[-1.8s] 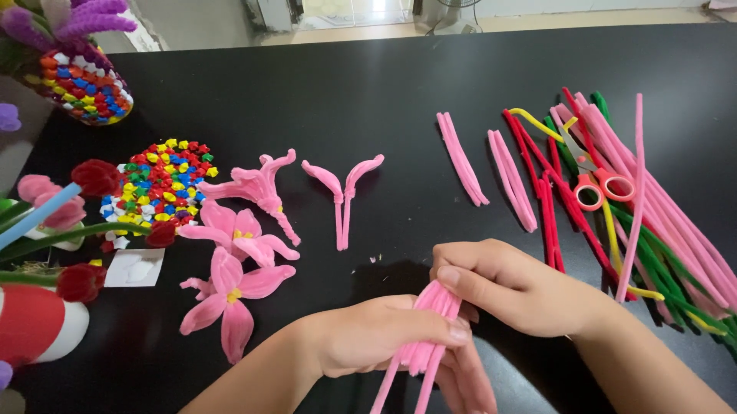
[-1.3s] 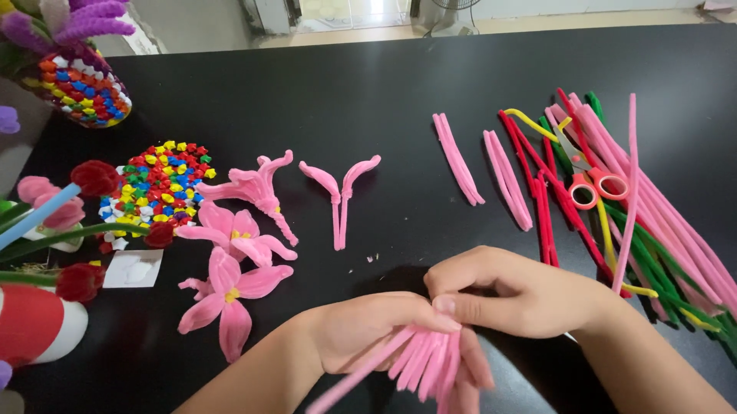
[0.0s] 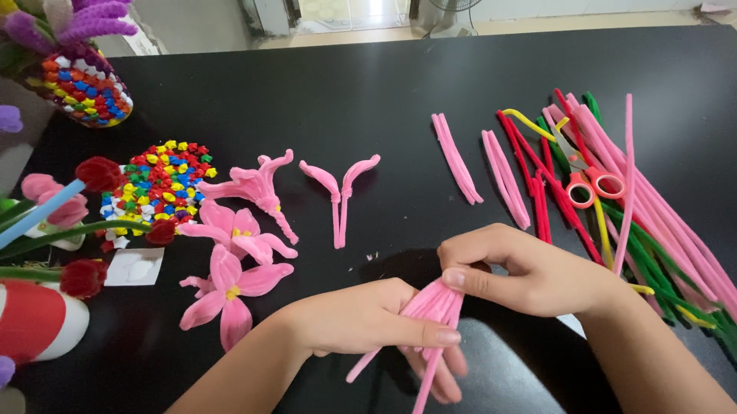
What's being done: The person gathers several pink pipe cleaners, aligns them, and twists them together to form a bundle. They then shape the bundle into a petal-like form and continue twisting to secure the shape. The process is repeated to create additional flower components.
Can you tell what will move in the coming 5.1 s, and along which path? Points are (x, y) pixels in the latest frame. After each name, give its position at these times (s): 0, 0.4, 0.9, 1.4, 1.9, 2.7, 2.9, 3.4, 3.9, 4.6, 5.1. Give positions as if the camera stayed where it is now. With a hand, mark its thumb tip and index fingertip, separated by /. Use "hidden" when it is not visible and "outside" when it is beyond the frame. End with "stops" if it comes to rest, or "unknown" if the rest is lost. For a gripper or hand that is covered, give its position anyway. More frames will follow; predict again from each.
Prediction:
pink pipe cleaner petal bundle: (431, 315) (431, 295) (433, 278) (397, 230) (424, 259) (427, 272) (414, 278) (386, 253) (383, 259) (395, 279) (397, 290)
left hand: (457, 336)/(462, 376) (464, 314)/(453, 358) (457, 304)/(449, 353) (427, 234)/(415, 281) (453, 293)/(420, 317) (438, 263)/(469, 236) (427, 241)/(478, 252) (380, 206)/(436, 206) (383, 214)/(426, 219) (411, 249)/(431, 225) (415, 298)/(416, 325)
right hand: (443, 276)/(477, 292) (445, 238)/(472, 265) (452, 223)/(464, 245) (437, 209)/(396, 216) (421, 264)/(379, 283) (416, 292)/(423, 335) (403, 285)/(413, 341) (411, 249)/(392, 301) (394, 256)/(390, 312) (415, 274)/(442, 288) (427, 292)/(440, 307)

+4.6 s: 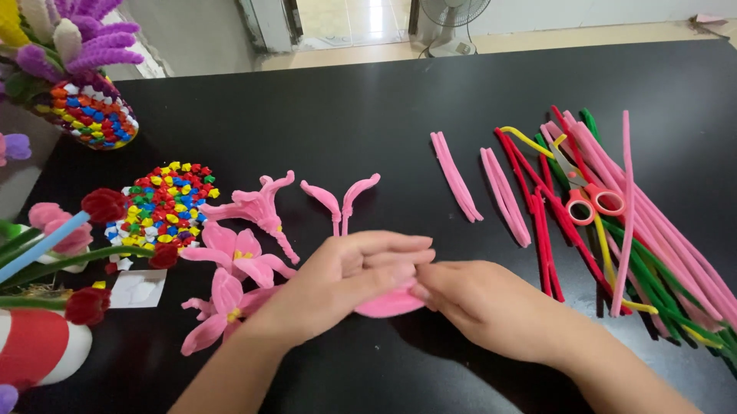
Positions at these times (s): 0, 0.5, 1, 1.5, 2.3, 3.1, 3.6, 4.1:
pink pipe cleaner petal bundle: (395, 299) (397, 309) (391, 304) (388, 307) (390, 290) (395, 286) (410, 286) (417, 275)
left hand: (410, 271)/(430, 245) (415, 319)/(417, 345) (410, 305)/(410, 344) (409, 315)/(411, 348) (411, 287)/(420, 320) (409, 291)/(412, 320) (410, 291)/(417, 322) (413, 279)/(411, 309)
right hand: (415, 293)/(443, 307) (427, 311)/(441, 326) (418, 310)/(395, 283) (415, 311)/(394, 291) (420, 295)/(406, 277) (419, 296)/(408, 281) (424, 287)/(423, 290) (427, 272)/(429, 270)

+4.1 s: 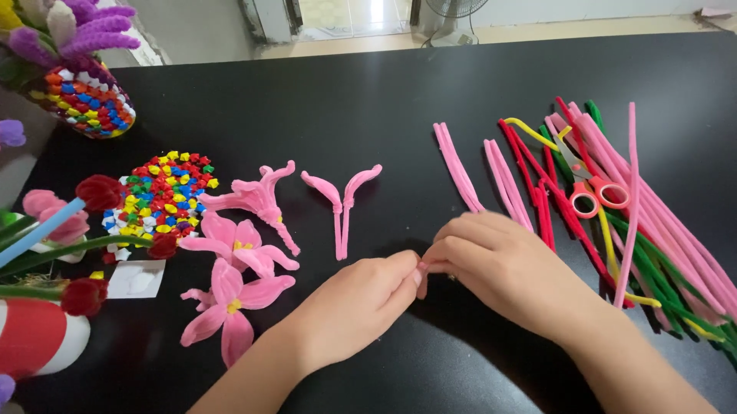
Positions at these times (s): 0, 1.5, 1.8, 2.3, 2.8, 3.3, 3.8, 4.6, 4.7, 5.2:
pink pipe cleaner petal bundle: (419, 268) (450, 299) (463, 339) (427, 260) (428, 244) (433, 272) (433, 295) (434, 262) (432, 271) (442, 283)
left hand: (415, 271)/(412, 302) (438, 302)/(429, 335) (454, 342)/(444, 381) (431, 267)/(411, 304) (421, 254)/(420, 293) (435, 274)/(413, 319) (430, 296)/(409, 333) (439, 265)/(447, 269) (439, 272)/(448, 282) (451, 288)/(446, 307)
right hand: (430, 265)/(431, 262) (454, 303)/(478, 302) (439, 301)/(477, 314) (428, 264)/(445, 278) (444, 249)/(445, 277) (446, 274)/(434, 278) (430, 293)/(434, 289) (445, 259)/(441, 257) (444, 268)/(447, 265) (448, 272)/(449, 279)

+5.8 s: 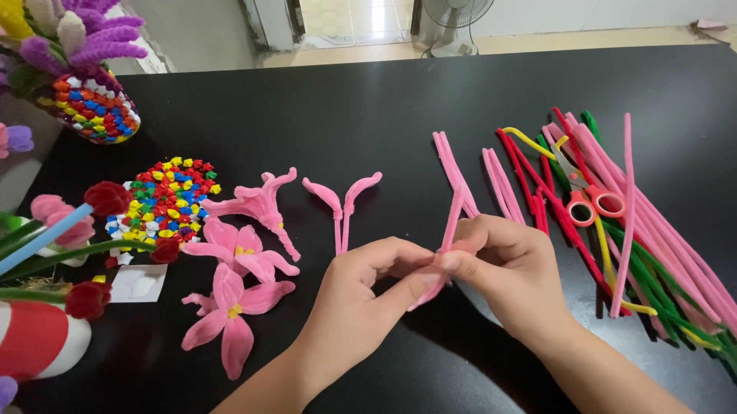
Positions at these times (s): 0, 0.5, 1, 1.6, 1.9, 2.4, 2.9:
pink pipe cleaner petal bundle: (440, 267) (444, 288) (436, 260) (447, 308) (443, 322) (441, 317) (423, 267)
left hand: (437, 275)/(442, 270) (443, 286)/(454, 286) (453, 292)/(436, 268) (456, 307)/(467, 304) (451, 316)/(460, 330) (444, 309)/(453, 320) (424, 263)/(436, 255)
right hand: (441, 256)/(453, 270) (445, 268)/(439, 279) (425, 253)/(452, 273) (450, 272)/(471, 283) (450, 284)/(470, 285) (445, 273)/(460, 283) (432, 247)/(424, 251)

